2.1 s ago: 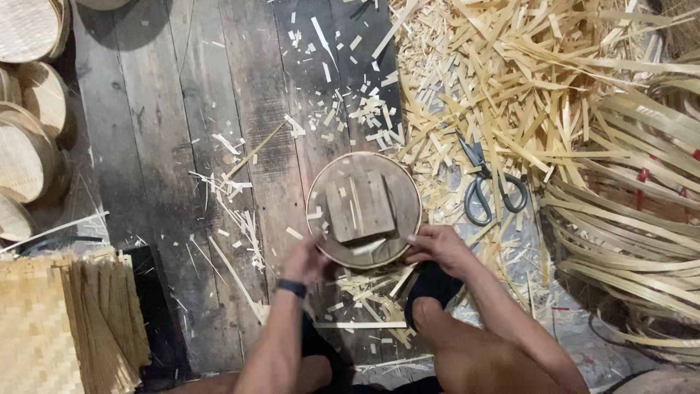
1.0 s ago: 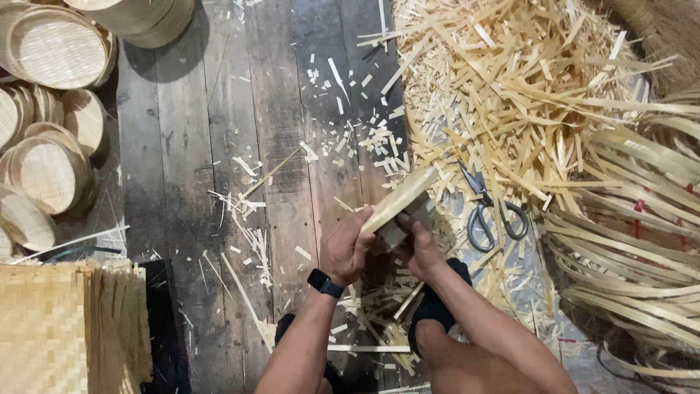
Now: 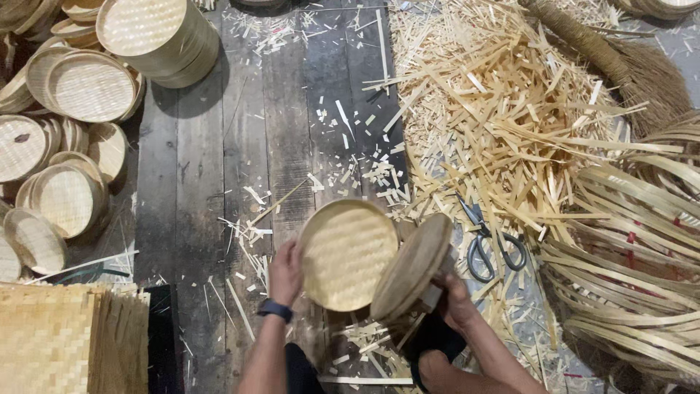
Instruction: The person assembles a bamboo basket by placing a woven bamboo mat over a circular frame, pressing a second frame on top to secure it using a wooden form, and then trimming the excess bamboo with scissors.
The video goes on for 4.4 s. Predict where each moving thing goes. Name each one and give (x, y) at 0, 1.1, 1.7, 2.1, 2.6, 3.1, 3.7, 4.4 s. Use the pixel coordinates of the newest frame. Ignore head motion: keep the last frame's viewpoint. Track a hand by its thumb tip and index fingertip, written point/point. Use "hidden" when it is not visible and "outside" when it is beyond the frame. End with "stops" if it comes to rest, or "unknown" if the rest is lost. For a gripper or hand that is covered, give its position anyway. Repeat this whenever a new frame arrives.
round wooden form: (413, 268) (373, 258) (362, 251) (362, 251) hidden hidden hidden hidden
round woven bamboo basket: (347, 254) (254, 76) stops
square woven bamboo mat: (46, 339) (46, 339) (22, 366) (2, 342) (321, 230) (363, 247) (361, 245) (374, 245)
left hand: (299, 250)/(295, 241) (328, 250)/(326, 245) (113, 363)/(60, 377) (39, 371)/(45, 380) (320, 306)/(321, 283) (318, 264)/(314, 262) (359, 294)/(366, 257) (360, 296)/(378, 268)
right hand: (450, 278)/(429, 260) (415, 266)/(403, 262) (390, 291)/(390, 307) (397, 292)/(398, 304) (439, 253)/(414, 261) (408, 262)/(412, 255) (407, 260)/(418, 256) outside

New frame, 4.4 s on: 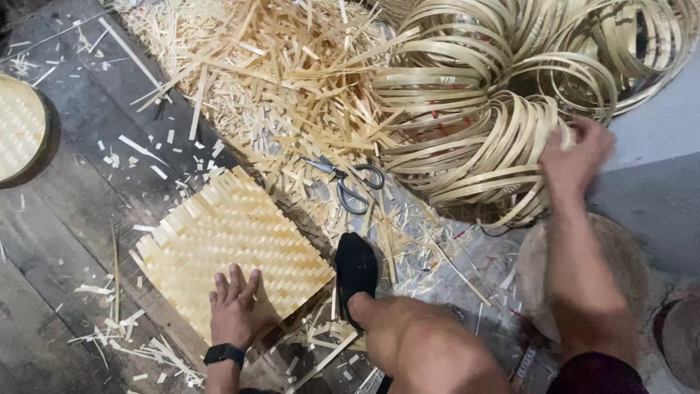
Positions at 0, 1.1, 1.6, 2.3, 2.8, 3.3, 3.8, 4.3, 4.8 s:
thin bamboo hoop: hidden (556, 37) (558, 44) (376, 135) (164, 188) (311, 351) (339, 360) (312, 333) (209, 252)
bundle of bamboo hoops: (530, 148) (658, 45) (542, 116) stops
left hand: (261, 305)/(258, 268) (278, 314)/(259, 262) (278, 311)/(259, 260) (245, 227)/(236, 203) (154, 323)/(177, 317) (165, 332)/(184, 288) (156, 296)/(227, 335) (141, 301)/(224, 307) (70, 306)/(107, 293)
right hand: (558, 132)/(579, 124) (554, 102)/(553, 87) (532, 102)/(533, 96) (518, 34)/(501, 92) (285, 203)/(293, 168) (207, 296)/(205, 274) (219, 342)/(222, 331) (193, 334)/(203, 300) (257, 148)/(244, 158)

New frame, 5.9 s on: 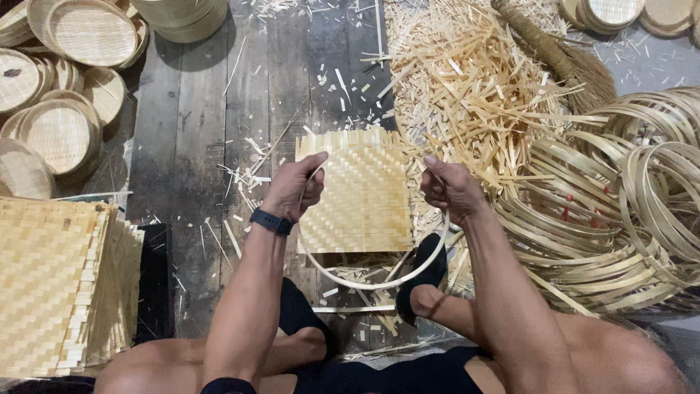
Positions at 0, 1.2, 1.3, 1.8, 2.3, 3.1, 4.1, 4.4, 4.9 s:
thin bamboo hoop: (374, 219) (360, 178) (358, 179) (358, 224) (344, 202) (344, 210) stops
left hand: (322, 156)/(315, 175) (287, 186)/(296, 200) (287, 186)/(294, 200) (301, 185)/(307, 197) (280, 175)/(289, 183) (296, 212)/(290, 206) (298, 215)/(291, 213) (294, 216)/(287, 214) (336, 164)/(333, 154)
right hand: (427, 160)/(430, 185) (436, 156)/(416, 167) (432, 156)/(416, 167) (397, 168)/(405, 190) (395, 183)/(395, 181) (392, 202)/(396, 199) (389, 204)/(393, 200) (390, 204)/(393, 202) (329, 252)/(329, 214)

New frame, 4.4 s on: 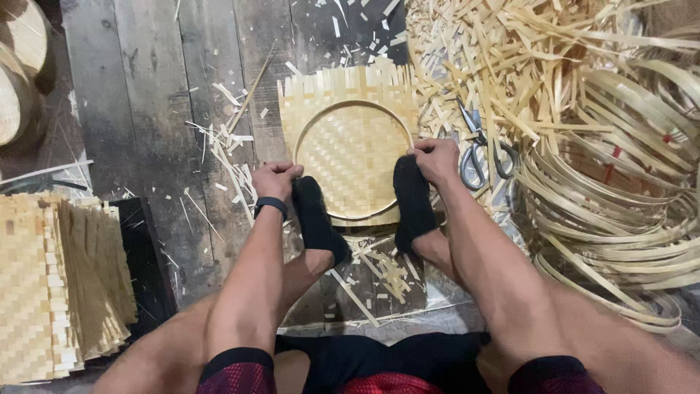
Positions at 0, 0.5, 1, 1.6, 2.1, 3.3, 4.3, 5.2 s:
square woven bamboo mat: (350, 146) (349, 140) (360, 144) (353, 154) (354, 162) (359, 170) (361, 158) (357, 146)
left hand: (298, 169)/(290, 166) (342, 109)/(338, 93) (345, 99)/(345, 99) (345, 99)/(343, 99) (345, 102)/(341, 114) (306, 120)/(311, 138) (290, 173)/(295, 175) (290, 136)/(309, 133)
right hand: (412, 153)/(416, 148) (339, 219)/(337, 174) (338, 218)/(336, 177) (362, 103)/(360, 94) (396, 101)/(405, 107) (312, 103)/(342, 110) (455, 192)/(465, 187) (431, 143)/(421, 144)

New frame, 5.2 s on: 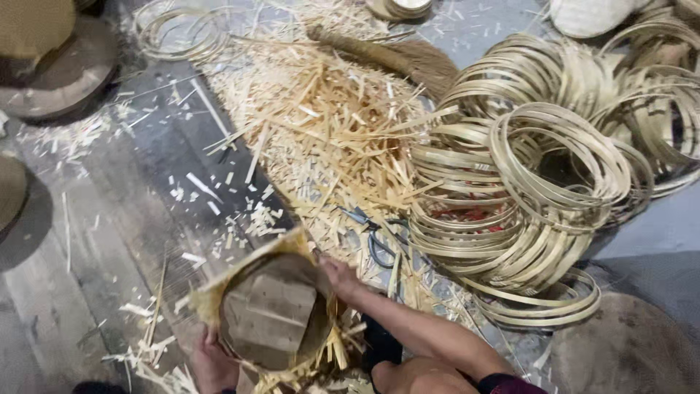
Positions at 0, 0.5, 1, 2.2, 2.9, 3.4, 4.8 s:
round wooden form: (273, 311) (278, 306) (256, 294) (272, 296) (271, 289) (275, 296) (277, 303)
square woven bamboo mat: (266, 295) (271, 293) (243, 274) (268, 286) (267, 285) (272, 294) (273, 307)
thin bamboo hoop: (273, 311) (277, 312) (254, 295) (273, 302) (273, 294) (276, 300) (276, 307)
large metal scissors: (375, 232) (364, 226) (368, 233) (364, 252) (343, 259) (339, 259) (332, 262)
left hand: (200, 324)/(219, 310) (309, 314)/(252, 280) (287, 314)/(247, 267) (307, 301)/(248, 279) (308, 293)/(246, 275) (308, 311)/(259, 275) (305, 319)/(257, 285)
right hand: (321, 260)/(317, 263) (369, 263)/(376, 238) (374, 254)/(382, 234) (363, 274)/(371, 267) (346, 267)/(363, 260) (341, 264)/(344, 246) (334, 260)/(339, 253)

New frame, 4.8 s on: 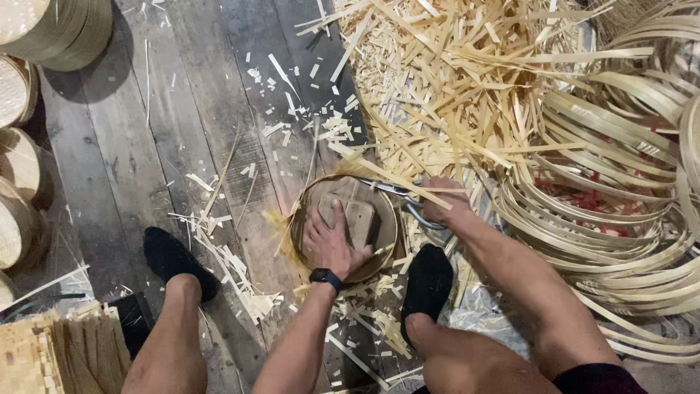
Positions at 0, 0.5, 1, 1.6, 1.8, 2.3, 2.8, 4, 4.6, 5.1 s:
round wooden form: (348, 224) (345, 230) (346, 230) (344, 227) (343, 227) (345, 234) (345, 236) (340, 236) stops
square woven bamboo mat: (342, 227) (341, 231) (341, 231) (338, 230) (339, 231) (340, 236) (341, 237) (337, 238) stops
thin bamboo hoop: (346, 228) (343, 234) (344, 233) (341, 232) (342, 232) (342, 237) (343, 239) (337, 239) stops
large metal scissors: (411, 199) (407, 201) (407, 203) (408, 201) (393, 201) (387, 197) (389, 200) (410, 210) (400, 201) (402, 213)
left hand: (369, 250)/(333, 200) (361, 264)/(341, 203) (360, 265)/(345, 205) (378, 236)/(319, 205) (375, 235)/(323, 202) (375, 252)/(336, 204) (367, 270)/(351, 209) (368, 260)/(333, 207) (364, 255)/(311, 209) (355, 271)/(324, 206)
right hand: (419, 203)/(426, 197) (405, 213)/(429, 208) (409, 208)/(425, 192) (425, 206)/(434, 197) (406, 203)/(415, 187) (415, 202)/(422, 203) (405, 197)/(415, 201) (415, 212)/(432, 214) (403, 208)/(413, 195) (404, 207)/(420, 202)

